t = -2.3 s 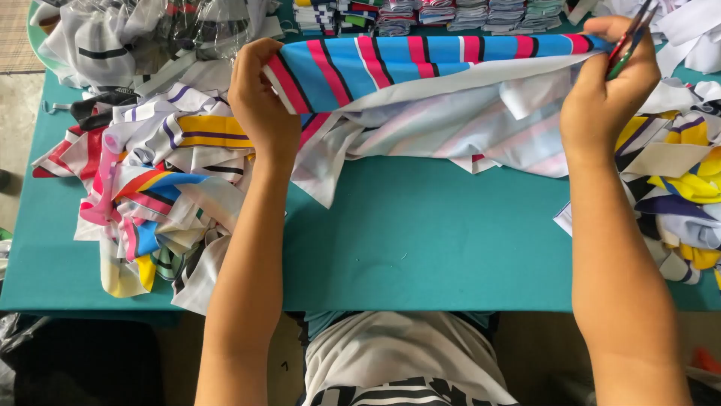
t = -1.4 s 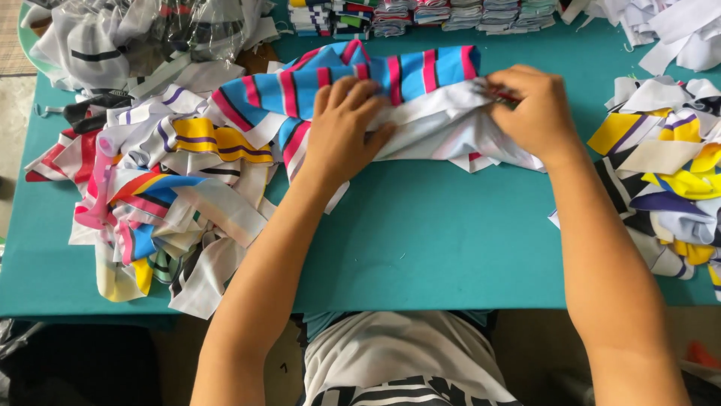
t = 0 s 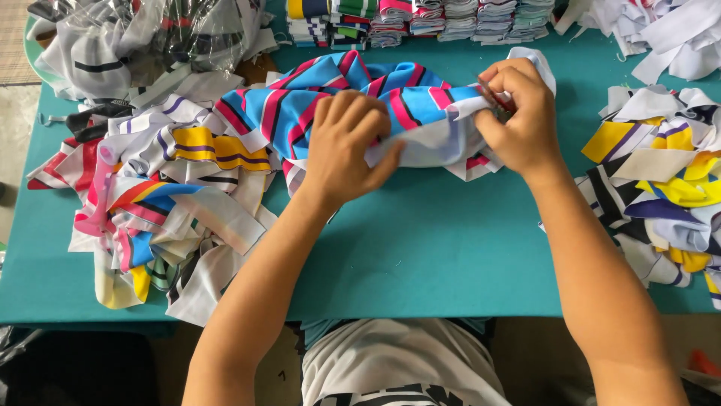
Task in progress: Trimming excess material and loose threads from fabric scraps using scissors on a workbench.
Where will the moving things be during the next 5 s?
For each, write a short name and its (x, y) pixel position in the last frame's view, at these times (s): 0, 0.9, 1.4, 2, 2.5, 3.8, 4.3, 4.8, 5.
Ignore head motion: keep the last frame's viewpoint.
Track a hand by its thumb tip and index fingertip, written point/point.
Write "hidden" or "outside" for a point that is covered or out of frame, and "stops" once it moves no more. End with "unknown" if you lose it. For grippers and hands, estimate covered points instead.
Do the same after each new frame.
blue fabric with pink and black stripes and white reverse: (389, 111) (386, 112) (381, 115) (377, 117) (381, 111) (381, 94) (387, 103) (389, 102) (383, 104)
red and green thread snips: (496, 101) (482, 108) (515, 90) (472, 93) (402, 145) (419, 104) (424, 114) (432, 121) (430, 122)
left hand: (404, 142)/(382, 136) (378, 133)/(380, 113) (411, 139)/(391, 158) (372, 105)/(365, 88) (370, 104)/(361, 67) (390, 74)/(370, 37) (402, 96)/(388, 62) (407, 102)/(404, 70) (405, 105)/(397, 64)
right hand: (480, 104)/(494, 109) (469, 106)/(448, 96) (458, 104)/(450, 83) (456, 105)/(460, 91) (410, 140)/(413, 172) (413, 84)/(415, 118) (423, 103)/(435, 131) (432, 109)/(437, 138) (433, 111)/(434, 139)

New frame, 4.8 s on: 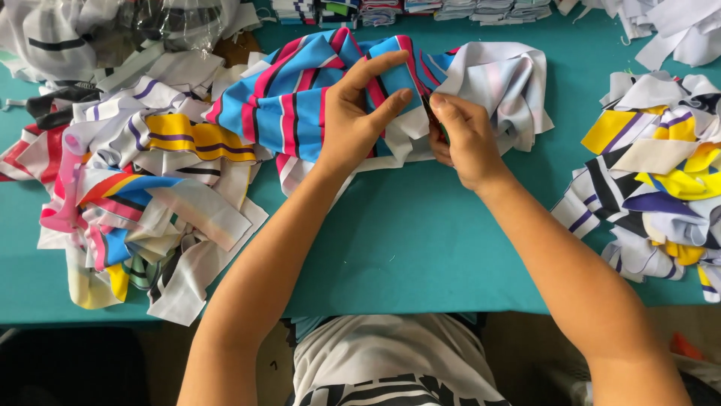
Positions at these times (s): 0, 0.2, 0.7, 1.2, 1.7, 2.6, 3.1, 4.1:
red and green thread snips: (434, 113) (431, 114) (436, 123) (438, 125) (439, 127) (443, 125) stops
left hand: (409, 93)/(406, 58) (406, 96)/(398, 51) (417, 100)/(405, 53) (418, 101)/(405, 50) (422, 105)/(407, 51) (433, 116)/(424, 60) (433, 118)/(427, 61) (434, 127)/(433, 64)
right hand: (434, 100)/(438, 131) (435, 102)/(435, 132) (433, 104)/(435, 134) (435, 105)/(435, 135) (437, 105)/(435, 137) (443, 105)/(444, 139) (445, 105)/(446, 139) (448, 103)/(452, 136)

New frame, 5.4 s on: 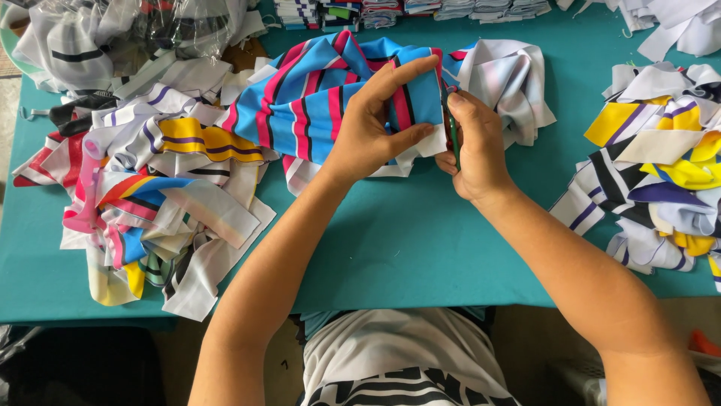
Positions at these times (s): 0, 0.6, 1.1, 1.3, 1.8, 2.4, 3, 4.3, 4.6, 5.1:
blue fabric with pink and black stripes and white reverse: (397, 99) (398, 100) (398, 100) (399, 103) (400, 104) (402, 106) (403, 110) (386, 98) (379, 89) (380, 101)
red and green thread snips: (449, 115) (450, 116) (451, 116) (452, 115) (454, 115) (455, 114) (455, 113) (522, 71) (524, 67) (475, 105)
left hand: (437, 127)/(431, 62) (439, 129)/(432, 60) (439, 129)/(433, 63) (440, 132)/(437, 65) (435, 133)/(439, 64) (433, 135)/(441, 64) (433, 136)/(442, 67) (388, 136)/(381, 49) (343, 91)/(357, 64) (377, 118)/(374, 88)
right hand: (451, 97)/(459, 128) (450, 97)/(462, 129) (452, 97)/(458, 127) (454, 95)/(455, 127) (456, 95)/(453, 125) (458, 97)/(455, 128) (461, 95)/(454, 128) (464, 75)/(490, 55) (512, 56)/(509, 56) (453, 144)/(463, 95)

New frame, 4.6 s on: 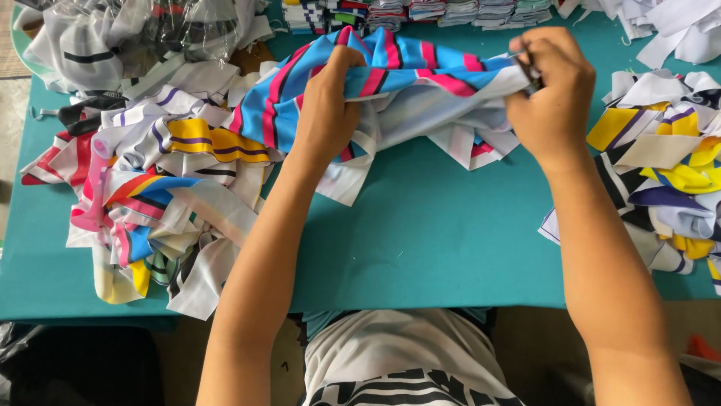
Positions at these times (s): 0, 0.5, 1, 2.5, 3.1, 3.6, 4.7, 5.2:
blue fabric with pink and black stripes and white reverse: (385, 90) (385, 103) (396, 77) (400, 106) (393, 111) (400, 103) (387, 109) (386, 103)
red and green thread snips: (528, 70) (479, 108) (554, 63) (519, 79) (531, 78) (494, 90) (510, 93) (500, 91)
left hand: (349, 92)/(364, 66) (382, 119)/(380, 90) (331, 97)/(335, 92) (394, 100)/(368, 89) (356, 114)/(367, 88) (423, 118)/(374, 111) (427, 150)/(402, 158) (382, 95)/(372, 73)
right hand: (516, 59)/(514, 60) (457, 146)/(467, 97) (553, 25)/(568, 55) (480, 77)/(501, 76) (528, 62)/(518, 49) (472, 87)/(478, 81) (487, 74)/(476, 74) (478, 86)/(471, 77)

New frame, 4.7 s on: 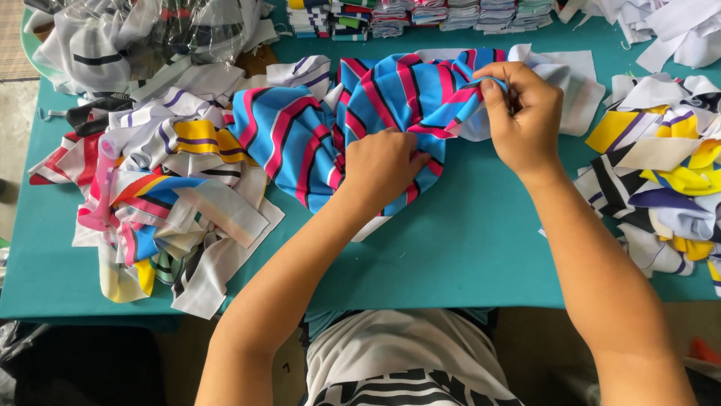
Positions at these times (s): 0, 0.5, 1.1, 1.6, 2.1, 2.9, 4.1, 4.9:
blue fabric with pink and black stripes and white reverse: (389, 113) (388, 106) (401, 115) (399, 121) (408, 120) (404, 121) (400, 122) (405, 116)
red and green thread snips: (509, 97) (499, 95) (474, 114) (491, 97) (476, 107) (475, 120) (454, 136) (432, 125)
left hand: (428, 153)/(403, 161) (384, 99)/(375, 77) (398, 95)/(397, 61) (413, 118)/(422, 92) (412, 105)/(417, 85) (426, 132)/(425, 84) (393, 93)/(387, 59) (417, 121)/(405, 56)
right hand: (487, 79)/(476, 79) (477, 90)/(471, 82) (455, 110)/(454, 98) (469, 94)/(463, 93) (451, 93)/(456, 83) (447, 118)/(446, 116) (420, 149)/(425, 132) (438, 124)/(432, 152)

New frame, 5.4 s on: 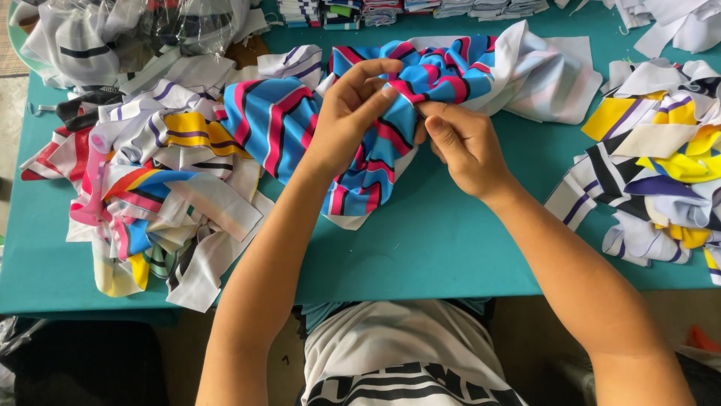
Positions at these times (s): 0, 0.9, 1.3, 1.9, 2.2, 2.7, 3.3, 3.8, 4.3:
red and green thread snips: (422, 116) (428, 136) (423, 123) hidden hidden hidden hidden hidden hidden
left hand: (392, 91)/(401, 68) (414, 116)/(407, 71) (404, 101)/(398, 57) (410, 115)/(394, 47) (405, 112)/(389, 41) (408, 116)/(393, 46) (406, 118)/(396, 48) (412, 118)/(402, 50) (412, 120)/(403, 49)
right hand: (431, 121)/(413, 131) (426, 117)/(412, 149) (428, 118)/(422, 148) (426, 119)/(424, 148) (430, 117)/(425, 143) (432, 116)/(428, 144) (431, 116)/(425, 143) (431, 117)/(426, 140) (431, 117)/(423, 136)

